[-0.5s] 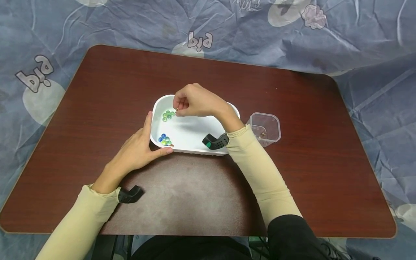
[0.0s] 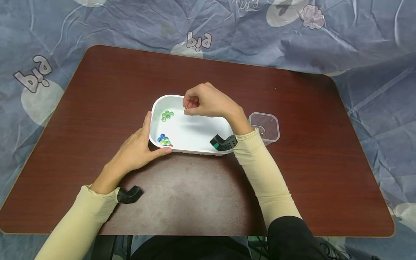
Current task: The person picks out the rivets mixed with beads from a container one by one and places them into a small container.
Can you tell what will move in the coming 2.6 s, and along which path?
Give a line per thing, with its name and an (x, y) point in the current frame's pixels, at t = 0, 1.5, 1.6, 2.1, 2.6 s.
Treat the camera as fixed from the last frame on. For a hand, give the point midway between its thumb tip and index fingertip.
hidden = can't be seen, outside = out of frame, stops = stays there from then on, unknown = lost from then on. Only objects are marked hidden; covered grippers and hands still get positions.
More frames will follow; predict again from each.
small metal rivet: (185, 109) (221, 108) (224, 107) (238, 107) (253, 106)
right hand: (191, 111) (226, 110) (229, 110) (244, 109) (259, 108)

